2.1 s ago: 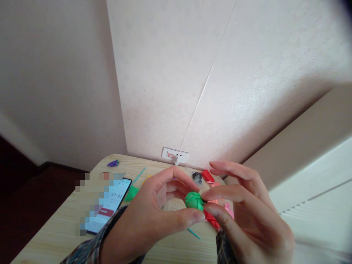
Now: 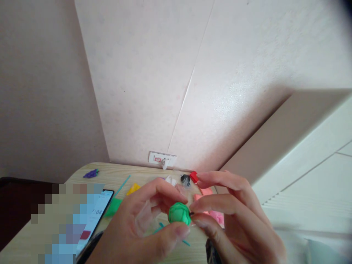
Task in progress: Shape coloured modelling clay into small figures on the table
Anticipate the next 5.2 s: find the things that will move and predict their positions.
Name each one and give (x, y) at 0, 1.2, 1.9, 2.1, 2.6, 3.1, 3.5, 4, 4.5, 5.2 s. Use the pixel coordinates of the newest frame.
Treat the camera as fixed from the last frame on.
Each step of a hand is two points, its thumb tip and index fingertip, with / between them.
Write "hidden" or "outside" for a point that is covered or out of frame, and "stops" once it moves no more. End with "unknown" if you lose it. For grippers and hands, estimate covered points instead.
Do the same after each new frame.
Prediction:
green clay watermelon: (179, 215) (182, 215) (183, 214) (184, 215) (184, 218) (190, 217) (189, 218) (196, 223) (188, 232) outside
left hand: (190, 222)/(186, 206) (188, 220)/(190, 211) (189, 233)/(187, 205) (193, 232)/(189, 206) (195, 235)/(188, 207) (191, 227)/(192, 205) (191, 223)/(188, 206) (189, 226)/(187, 201) (172, 231)/(178, 206) outside
right hand: (197, 210)/(193, 211) (195, 212)/(193, 212) (202, 211)/(197, 216) (201, 211)/(197, 218) (200, 212)/(196, 216) (196, 229)/(193, 199) (188, 224)/(201, 195) (198, 233)/(201, 213) (190, 244)/(191, 223) outside

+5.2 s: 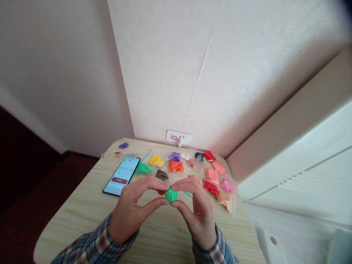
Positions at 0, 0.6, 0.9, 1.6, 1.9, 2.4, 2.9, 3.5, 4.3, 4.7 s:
green clay watermelon: (171, 195) (165, 177) (128, 147) stops
left hand: (166, 200)/(169, 190) (163, 180)/(162, 172) (129, 150)/(128, 145) (128, 150)/(130, 146) (128, 150)/(129, 147) (128, 151)/(126, 148) (146, 154)/(148, 149) (168, 187)/(173, 174) (168, 182)/(172, 172) (166, 182)/(171, 171)
right hand: (173, 201)/(174, 192) (173, 186)/(172, 180) (184, 183)/(182, 178) (185, 179)/(181, 177) (184, 180)/(180, 178) (184, 180)/(180, 180) (185, 179)/(181, 179) (179, 186)/(179, 183) (192, 166)/(188, 161) (193, 167)/(188, 159)

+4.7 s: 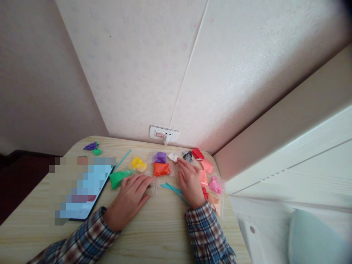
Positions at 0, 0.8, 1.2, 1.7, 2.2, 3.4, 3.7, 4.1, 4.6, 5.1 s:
bag of white clay: (174, 157) (158, 172) (148, 179) (150, 185) (148, 192) (150, 197) (149, 200) (149, 202) (148, 207) (185, 166)
left hand: (148, 194)/(154, 179) (146, 191)/(149, 180) (144, 187)/(148, 177) (145, 188)/(145, 183) (147, 194)/(146, 192) (149, 191)/(147, 192) (149, 192)/(147, 196) (150, 196)/(148, 199) (152, 197)/(151, 199) (150, 193)/(152, 190)
right hand: (180, 171)/(175, 162) (175, 190)/(166, 180) (166, 211)/(148, 198) (170, 199)/(169, 190) (162, 196)/(162, 202) (162, 190)/(164, 196) (160, 194)/(161, 196) (157, 195)/(158, 197) (155, 198)/(156, 200) (193, 172)/(195, 172)

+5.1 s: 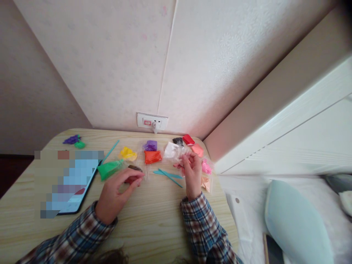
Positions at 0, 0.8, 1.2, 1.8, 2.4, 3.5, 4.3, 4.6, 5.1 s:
bag of white clay: (175, 152) (163, 144) stops
bag of pale peach clay: (206, 184) (205, 182) (204, 180) (191, 182) (153, 178) (144, 214) (149, 182) stops
left hand: (140, 180)/(143, 177) (137, 180)/(140, 177) (140, 181)/(143, 179) (138, 181)/(143, 180) (142, 185)/(141, 187) (136, 178)/(137, 179) (138, 185)/(138, 184) (138, 182)/(137, 185) (139, 184)/(136, 181)
right hand: (182, 155)/(184, 156) (201, 167)/(195, 164) (201, 183)/(202, 170) (201, 176)/(195, 165) (158, 168)/(152, 162) (149, 219)/(139, 206) (154, 186)/(151, 179) (154, 186)/(151, 179) (152, 184)/(149, 177)

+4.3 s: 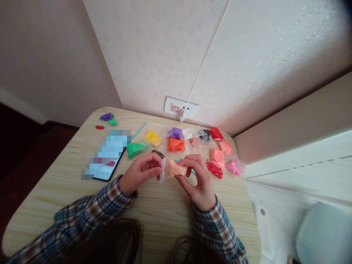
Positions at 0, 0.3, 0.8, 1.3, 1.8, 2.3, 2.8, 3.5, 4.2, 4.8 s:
bag of pale peach clay: (174, 169) (173, 168) (170, 167) (171, 159) (172, 161) (203, 150) stops
bag of salmon pink clay: (225, 147) (225, 147) (225, 147) (225, 147) (225, 147) (225, 147) (224, 146) (170, 160) (162, 158) (162, 156)
left hand: (164, 170)/(162, 168) (164, 167)/(161, 169) (163, 169)/(160, 165) (164, 169)/(164, 169) (167, 173)/(169, 175) (166, 170)/(166, 170) (165, 171)/(167, 172) (164, 170)/(162, 150) (160, 161)/(159, 148) (163, 167)/(156, 139)
right hand: (178, 174)/(177, 166) (178, 174)/(177, 166) (175, 171)/(173, 164) (165, 178)/(166, 174) (168, 175)/(169, 178) (207, 154)/(204, 160) (228, 153)/(233, 145) (181, 160)/(175, 163) (178, 168)/(173, 174) (174, 169)/(175, 177)

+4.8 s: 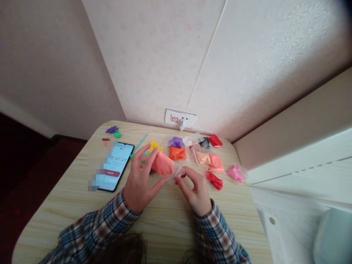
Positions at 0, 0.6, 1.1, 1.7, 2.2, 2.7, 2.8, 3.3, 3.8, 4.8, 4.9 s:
bag of salmon pink clay: (165, 165) (178, 168) (173, 170) (171, 181) (163, 183) (162, 180) (164, 178) (164, 177) (161, 172) stops
flat teal clay knife: hidden (183, 171) (183, 171) (183, 171) (183, 171) (183, 171) (183, 171) (183, 171) (189, 173) (190, 167) (194, 165)
thin teal sculpting stick: (202, 177) (202, 177) (202, 177) hidden hidden hidden hidden hidden (193, 177) (189, 182) (189, 182)
left hand: (166, 175)/(159, 149) (167, 179)/(171, 178) (161, 172)/(160, 178) (172, 194)/(180, 172) (169, 189)/(172, 176) (172, 185)/(174, 168) (173, 189)/(174, 165) (167, 180)/(172, 166) (163, 179)/(165, 164) stops
right hand: (177, 177)/(178, 185) (173, 179)/(171, 185) (170, 186)/(175, 196) (176, 185)/(182, 195) (178, 185)/(185, 194) (172, 184)/(173, 187) (175, 181)/(175, 185) (174, 185)/(173, 189) (199, 172)/(196, 173) (200, 168)/(196, 168) (200, 169)/(193, 169)

